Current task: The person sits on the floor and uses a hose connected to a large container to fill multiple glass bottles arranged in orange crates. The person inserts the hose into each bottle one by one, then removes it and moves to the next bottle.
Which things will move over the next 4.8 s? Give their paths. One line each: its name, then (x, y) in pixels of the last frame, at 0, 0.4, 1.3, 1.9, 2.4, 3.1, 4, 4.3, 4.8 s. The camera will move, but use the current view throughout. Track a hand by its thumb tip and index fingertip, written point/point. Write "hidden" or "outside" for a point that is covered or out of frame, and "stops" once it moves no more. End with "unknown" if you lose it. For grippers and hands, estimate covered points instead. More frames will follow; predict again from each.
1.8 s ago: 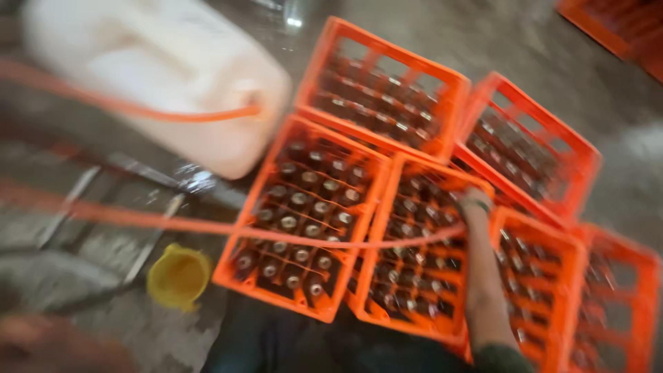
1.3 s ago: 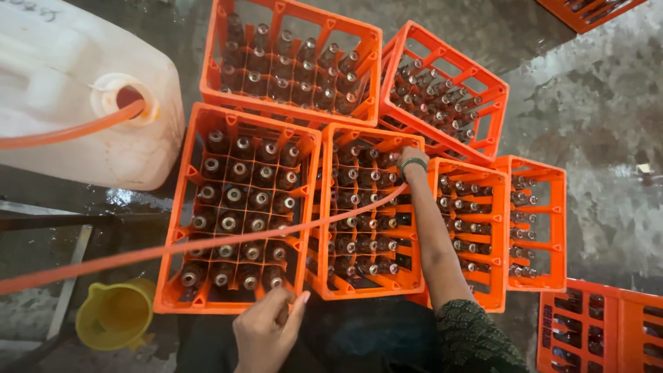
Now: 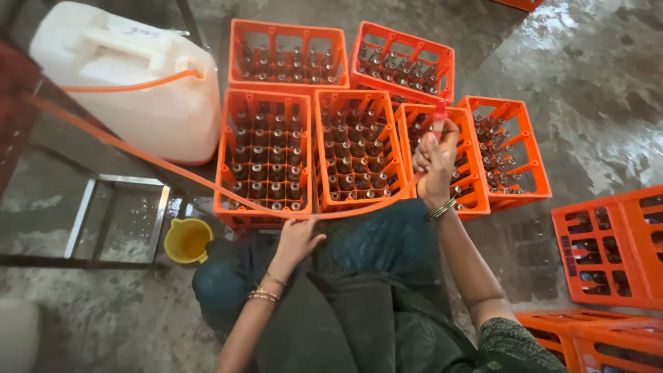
orange filling hose with red nozzle: (233, 197) (220, 206) (211, 225) (200, 222) (194, 221) (193, 194) (206, 221) (187, 201) (218, 228)
left hand: (326, 238)/(318, 214) (338, 255)/(333, 230) (323, 273)/(315, 267) (324, 274)/(319, 266) (297, 276)/(277, 256) (236, 219)/(229, 217) outside (218, 195)/(203, 196) (338, 272)/(333, 263)
right hand: (434, 134)/(437, 120) (399, 175)/(399, 156) (312, 208)/(308, 205) (305, 210)/(310, 211) (299, 207)/(302, 210) (292, 200)/(296, 196) (299, 205)/(302, 202) (302, 207)/(305, 204) (310, 208)/(313, 205)

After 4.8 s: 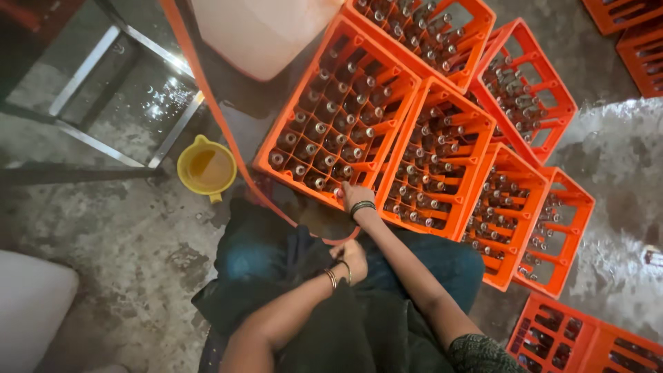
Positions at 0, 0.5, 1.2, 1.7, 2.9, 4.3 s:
orange filling hose with red nozzle: (240, 166) (252, 163) (256, 159) (248, 180) (249, 173) (244, 161)
left hand: (343, 272)/(341, 260) (349, 274)/(352, 246) (358, 250)/(354, 243) (348, 258)/(340, 251) (352, 260)/(344, 246) (335, 250)/(331, 230)
right hand: (343, 193)/(346, 191) (341, 192)/(347, 189) (331, 187)/(334, 181) (326, 188)/(328, 183) (328, 188)/(333, 178) (302, 175)/(305, 168)

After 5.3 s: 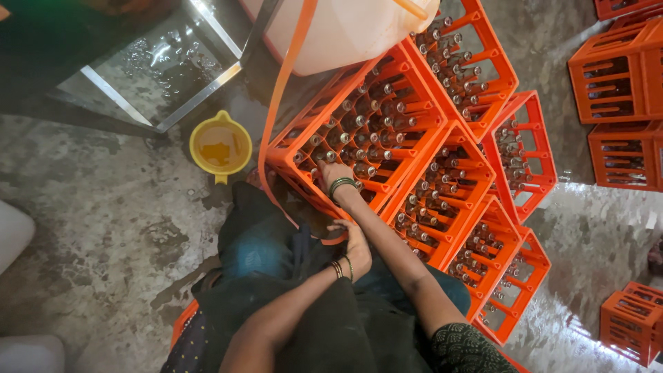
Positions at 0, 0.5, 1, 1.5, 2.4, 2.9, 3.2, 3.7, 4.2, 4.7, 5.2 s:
orange filling hose with red nozzle: (264, 143) (266, 145) (265, 146) (262, 147) (265, 144) (271, 214) (261, 204) (270, 203) (259, 185) (296, 112) (285, 120)
left hand: (336, 261)/(338, 236) (338, 256)/(338, 236) (338, 260)/(338, 237) (342, 261)/(341, 241) outside (402, 168)/(383, 152) (382, 208)/(381, 164) (404, 185)/(404, 159) (362, 199)/(363, 159) (347, 203)/(342, 173) (356, 191)/(349, 164)
right hand: (319, 174)/(323, 168) (320, 175)/(323, 168) (321, 175)/(323, 165) (322, 175)/(327, 169) (367, 174)/(368, 168) (465, 46)/(467, 48) (470, 38)/(471, 40) (452, 24)/(457, 4) (464, 13)/(467, 21) (441, 53)/(453, 38) (414, 91)/(425, 74)

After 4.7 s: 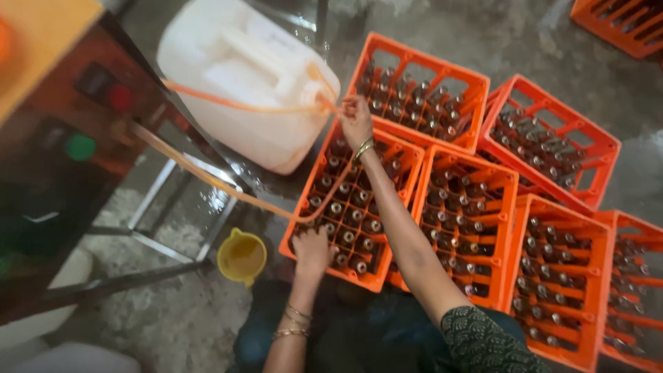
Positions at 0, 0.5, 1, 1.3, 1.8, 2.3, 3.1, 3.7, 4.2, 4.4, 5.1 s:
orange filling hose with red nozzle: (254, 202) (266, 212) (259, 217) (242, 188) (253, 202) stops
large white plastic jerrycan: (249, 83) (249, 83) (249, 83) (249, 83) (239, 74) (238, 76) (250, 92) (255, 101) (260, 103) (281, 160) (281, 160)
left hand: (337, 251)/(322, 229) (329, 238)/(314, 220) (332, 236)/(317, 220) (332, 190)/(322, 179) (275, 163)/(291, 160) (270, 153)/(279, 169) (262, 149)/(269, 164) (261, 145)/(269, 160) (259, 157)/(274, 151) (286, 150)/(301, 146) (342, 239)/(340, 238)
right hand: (340, 114)/(344, 101) (354, 144)/(356, 129) (334, 107)/(337, 99) (319, 88)/(319, 77) (252, 54)/(254, 23) (257, 63)/(266, 49) (259, 56)/(272, 58) unknown

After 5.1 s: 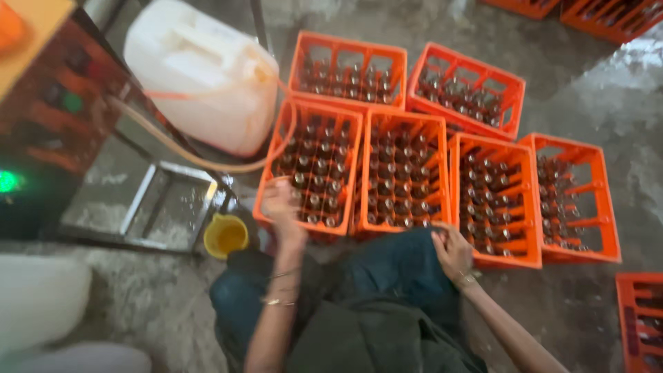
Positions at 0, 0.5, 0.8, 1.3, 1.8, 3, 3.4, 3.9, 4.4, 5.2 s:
glass bottle with blue label: (313, 217) (313, 217) (313, 217) (313, 217) (308, 224) (326, 142) (315, 144) (307, 164) (325, 172) (320, 175)
left hand: (283, 183)/(281, 183) (221, 237)/(222, 240) (312, 253)/(308, 252) (351, 294)/(347, 292) (352, 299)/(351, 291) (368, 292)/(366, 286) stops
right hand: (439, 232)/(443, 220) (432, 237)/(430, 230) (453, 230)/(455, 219) (315, 223)/(309, 211) (315, 234)/(303, 218) (342, 119)/(348, 109) (335, 132)/(338, 118) (343, 171)/(335, 154) (353, 171)/(348, 151) (349, 178)/(343, 160)

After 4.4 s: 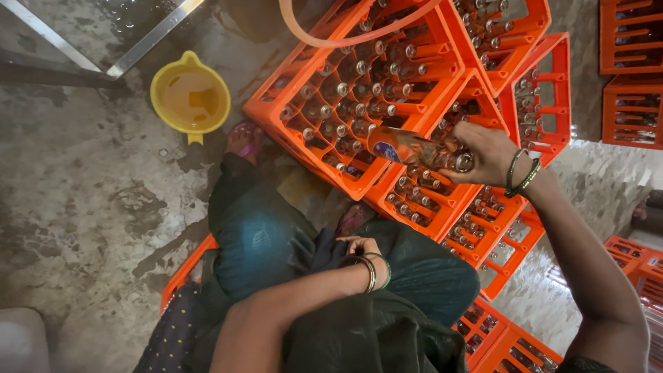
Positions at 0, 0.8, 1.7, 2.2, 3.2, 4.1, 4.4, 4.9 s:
glass bottle with blue label: (414, 149) (403, 143) (325, 151) stops
glass bottle with blue label: (337, 164) (337, 164) (337, 166) (337, 167) (396, 180) (370, 173) (346, 170) (331, 174)
left hand: (343, 263)/(341, 255) (342, 268)/(342, 258) (337, 270)/(339, 256) (337, 276)/(340, 256) (339, 270)/(343, 258) stops
right hand: (444, 174)/(461, 147) (428, 169)/(439, 144) (323, 166)/(322, 149) (343, 179)/(338, 158) (422, 199)/(427, 181) (395, 195)/(387, 170) (359, 194)/(345, 167) (331, 177)/(325, 165)

